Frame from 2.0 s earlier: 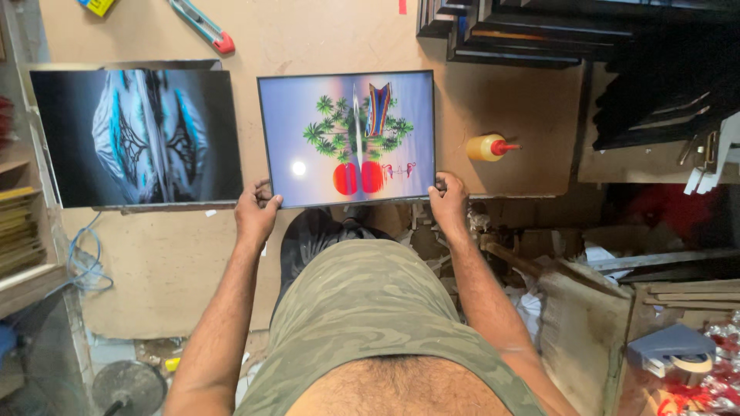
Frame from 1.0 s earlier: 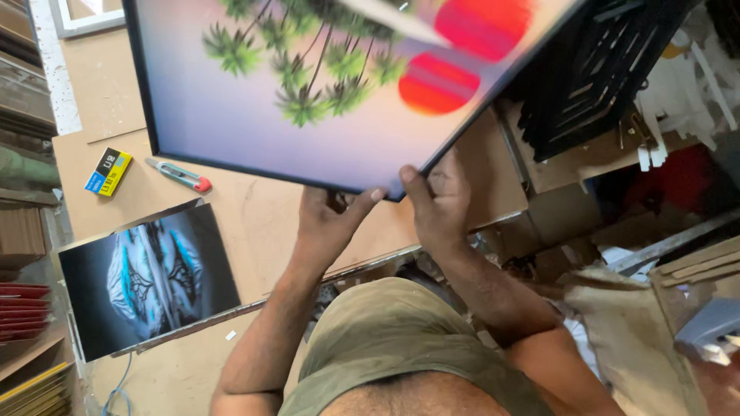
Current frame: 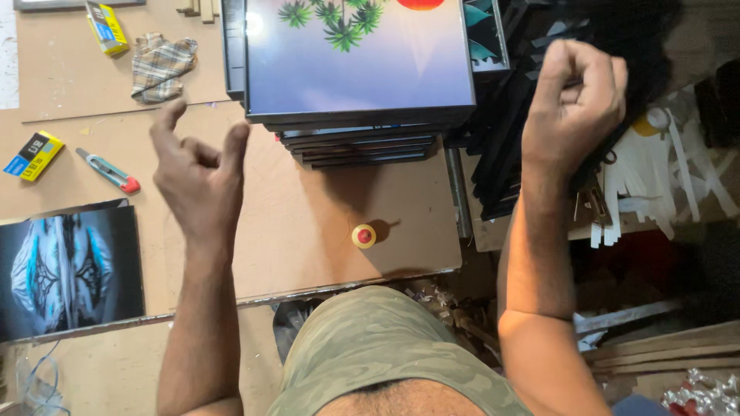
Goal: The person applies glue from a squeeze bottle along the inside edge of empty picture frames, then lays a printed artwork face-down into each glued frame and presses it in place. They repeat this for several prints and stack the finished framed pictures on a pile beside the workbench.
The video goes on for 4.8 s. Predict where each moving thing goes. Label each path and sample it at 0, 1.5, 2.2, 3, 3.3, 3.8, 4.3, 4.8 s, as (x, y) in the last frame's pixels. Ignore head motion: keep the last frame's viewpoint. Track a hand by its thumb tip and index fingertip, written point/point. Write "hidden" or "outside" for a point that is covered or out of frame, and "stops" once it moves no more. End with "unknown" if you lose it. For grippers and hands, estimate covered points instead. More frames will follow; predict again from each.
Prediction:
black rectangular picture frame: hidden (209, 236) (235, 245) (234, 246) (238, 244) (243, 244) (238, 247) (239, 255)
yellow glue bottle with red nozzle: (364, 236) (364, 236) (359, 236) (177, 221) (152, 218) (224, 209) (281, 211) (281, 318)
left hand: (244, 126)/(184, 109) (118, 267)/(108, 252) (168, 273)/(156, 262) (168, 267)/(153, 244) (173, 268)/(157, 243) stops
right hand: (556, 51)/(556, 61) (257, 310)/(247, 293) (328, 232)/(360, 218) (158, 229)/(176, 207) (136, 226)/(153, 204) (216, 211)/(229, 196) (280, 217)/(286, 199) (282, 323)/(294, 302)

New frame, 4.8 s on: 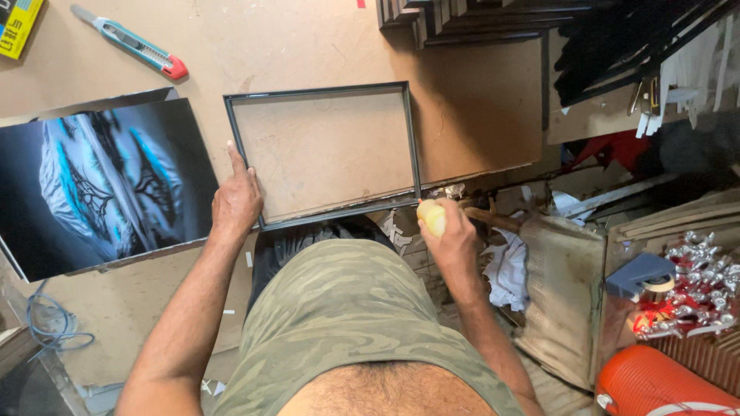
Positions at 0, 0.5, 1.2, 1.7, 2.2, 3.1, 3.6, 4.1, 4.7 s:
yellow glue bottle with red nozzle: (432, 216) (301, 142) (263, 155) (294, 220) (448, 191) (458, 118) stops
blue and black tree print: (106, 188) (106, 188) (106, 188) (106, 188) (106, 188) (102, 187) (113, 177) (120, 179) (283, 172)
left hand: (256, 173)/(225, 143) (241, 160)/(226, 131) (240, 159)/(225, 122) (241, 161)/(226, 125) (240, 160)/(227, 127) (136, 246)/(111, 241) (33, 257)/outside (28, 258)/outside (198, 250)/(182, 221)
right hand: (419, 221)/(438, 200) (292, 151)/(310, 126) (253, 166)/(259, 136) (287, 235)/(291, 205) (437, 200)/(451, 177) (455, 124)/(485, 99) (328, 187)/(331, 173) (202, 227)/(215, 203) (370, 210)/(374, 186)

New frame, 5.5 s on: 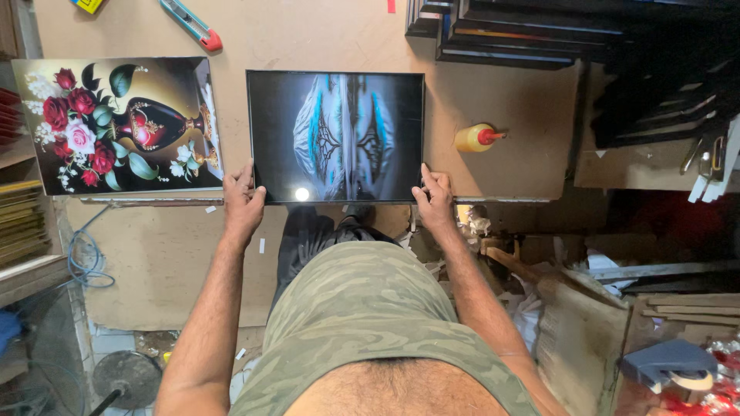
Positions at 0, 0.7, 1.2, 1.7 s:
black rectangular picture frame: (336, 138) (337, 138) (312, 119) outside
blue and black tree print: (336, 138) (337, 138) (312, 119) outside
left hand: (263, 186)/(252, 156) (262, 190)/(252, 172) (197, 191)/(194, 158) outside
right hand: (412, 185)/(420, 157) (411, 187)/(421, 172) (424, 229)/(434, 211) outside

